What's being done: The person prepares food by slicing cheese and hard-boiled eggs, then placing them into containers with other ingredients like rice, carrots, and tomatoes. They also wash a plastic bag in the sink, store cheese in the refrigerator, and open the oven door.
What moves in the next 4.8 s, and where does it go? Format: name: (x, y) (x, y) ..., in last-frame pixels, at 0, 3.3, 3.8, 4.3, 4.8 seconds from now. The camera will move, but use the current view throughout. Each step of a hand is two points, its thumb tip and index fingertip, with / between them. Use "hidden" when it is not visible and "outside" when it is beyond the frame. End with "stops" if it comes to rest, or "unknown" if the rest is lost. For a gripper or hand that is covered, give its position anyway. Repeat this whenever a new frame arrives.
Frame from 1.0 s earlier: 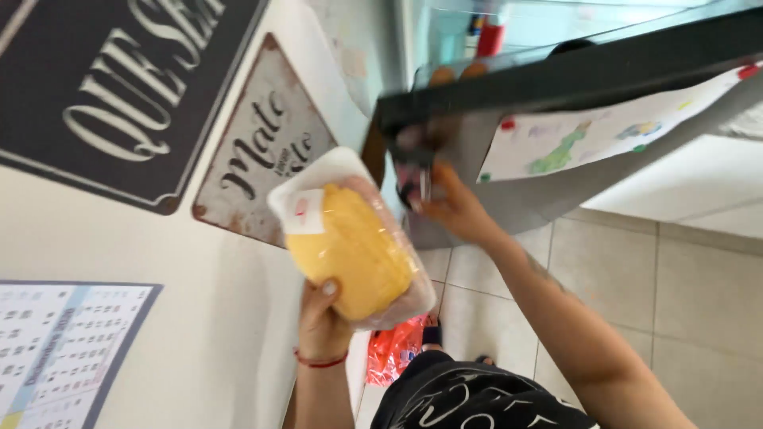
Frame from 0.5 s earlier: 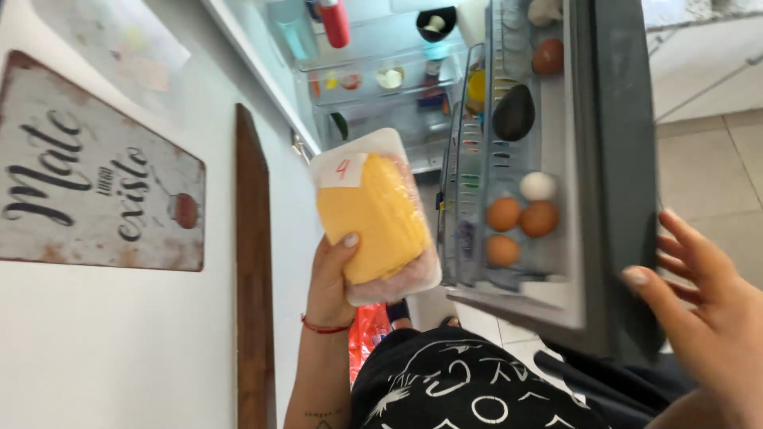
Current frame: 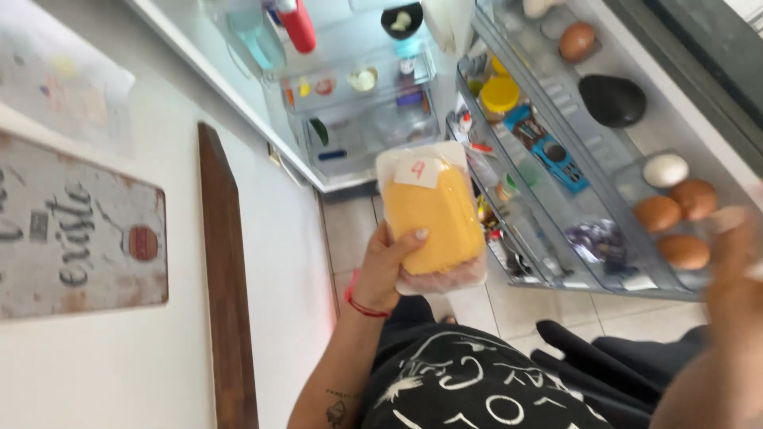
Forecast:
left hand: (433, 228)/(422, 207) (435, 224)/(437, 213) (710, 108)/(700, 111) outside outside
right hand: (644, 240)/(667, 197) outside/(751, 125) outside outside outside

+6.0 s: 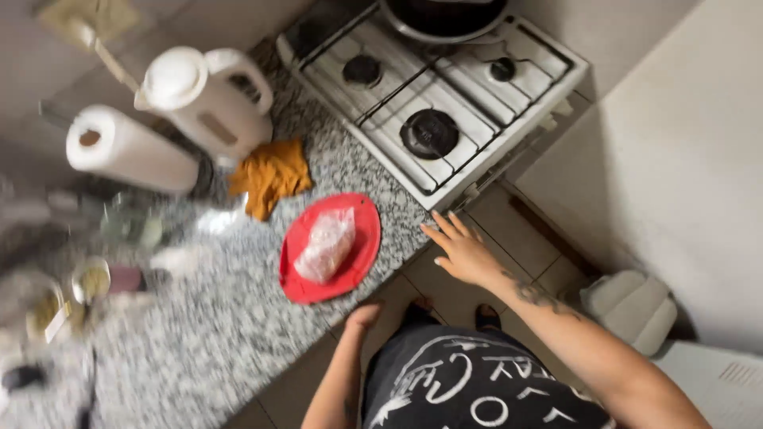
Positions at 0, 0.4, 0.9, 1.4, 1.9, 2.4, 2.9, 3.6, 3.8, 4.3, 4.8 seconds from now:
white cutlery drawer: hidden (389, 309) (412, 341) (408, 341) (399, 321) hidden hidden hidden hidden hidden hidden
purple lighter: hidden (376, 310) (376, 310) (397, 291) (422, 267) (512, 131) (482, 76) (436, 113) (436, 110) (431, 118) (495, 52)
left hand: (379, 308)/(379, 306) (422, 342)/(405, 330) (469, 381)/(455, 383) (461, 381)/(456, 380) (425, 344)/(424, 343) (464, 231)/(459, 231) (479, 189)/(476, 198) (469, 195)/(482, 187) stops
right hand: (438, 260)/(422, 227) (457, 270)/(417, 235) (438, 379)/(435, 379) (425, 390)/(421, 379) (432, 272)/(417, 263) (507, 135)/(502, 122) (490, 64)/(482, 62) (443, 104)/(458, 92) (441, 100)/(458, 87) (439, 103)/(450, 96) (505, 24)/(522, 39)

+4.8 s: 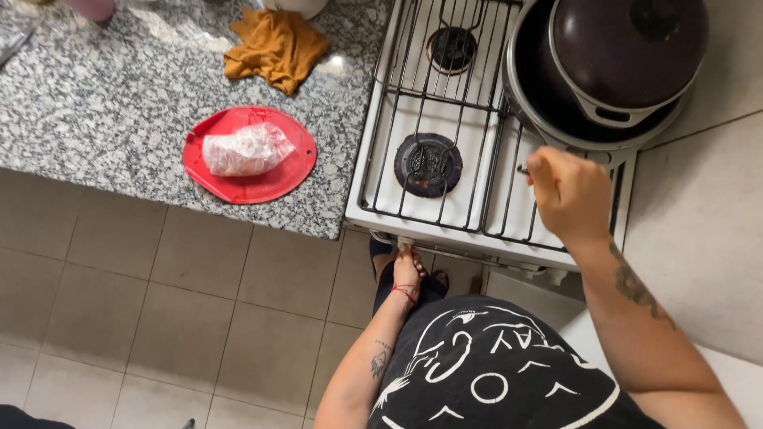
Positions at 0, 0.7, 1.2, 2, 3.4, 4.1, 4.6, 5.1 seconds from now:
purple lighter: (527, 170) (560, 165) (569, 164) (569, 162) (568, 160) (567, 158) (571, 181) (312, 263)
left hand: (402, 244)/(416, 251) (402, 244)/(416, 250) (400, 245)/(415, 250) (402, 246)/(413, 251) (403, 242)/(413, 249) (402, 242)/(414, 249) (383, 252)/(391, 251) (261, 215)/(278, 211)
right hand: (524, 160)/(535, 189) (567, 167)/(568, 167) (569, 167)/(577, 168) (568, 166)/(578, 170) (566, 165)/(575, 165) (566, 165)/(575, 168) (553, 187)/(571, 181) (313, 269)/(313, 256)

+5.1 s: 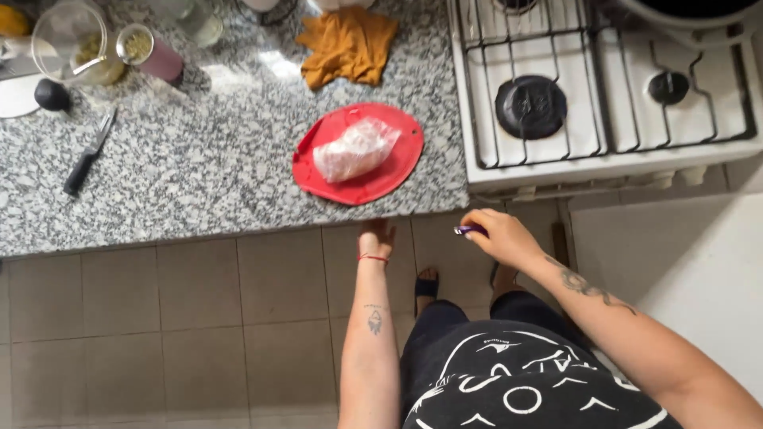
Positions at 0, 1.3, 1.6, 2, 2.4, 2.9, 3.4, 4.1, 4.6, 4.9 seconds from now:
black oven door: hidden (560, 200) (542, 199) (562, 249) (552, 260) (538, 261) (549, 259) (558, 265) stops
left hand: (365, 215)/(376, 207) (414, 263)/(419, 258) (469, 284)/(469, 278) (521, 280)/(522, 276) (527, 207)/(521, 201) (551, 162)/(552, 160) (533, 213)/(535, 213) (544, 174)/(526, 160) (555, 172)/(550, 173) (555, 184)/(554, 182)
right hand: (472, 235)/(467, 223) (534, 223)/(531, 229) (563, 196)/(540, 185) (554, 290)/(532, 278) (543, 302)/(522, 294) (522, 304)/(515, 298) (539, 306)/(523, 298) (544, 306)/(530, 298) stops

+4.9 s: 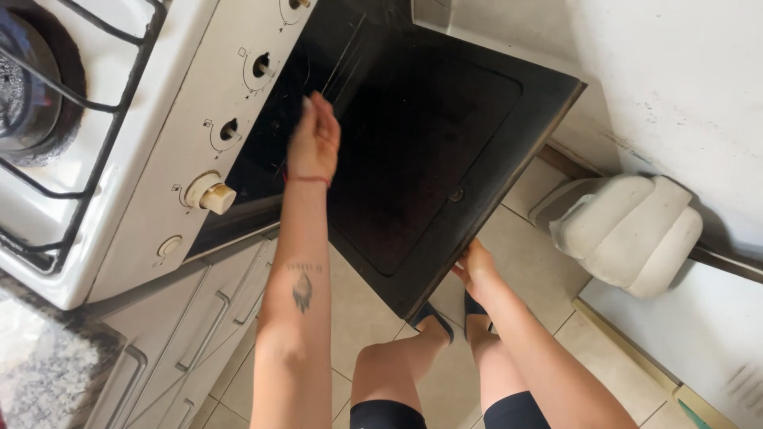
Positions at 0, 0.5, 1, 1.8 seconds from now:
black oven door: (439, 161) (438, 157) (294, 98) outside
worn black frying pan: hidden (319, 139) (290, 308) hidden
left hand: (302, 97)/(307, 93) (334, 264)/(353, 264) outside outside/(249, 314)
right hand: (469, 234)/(453, 231) (460, 237)/(444, 231) (344, 296)/(338, 276) (73, 329)/(116, 290)

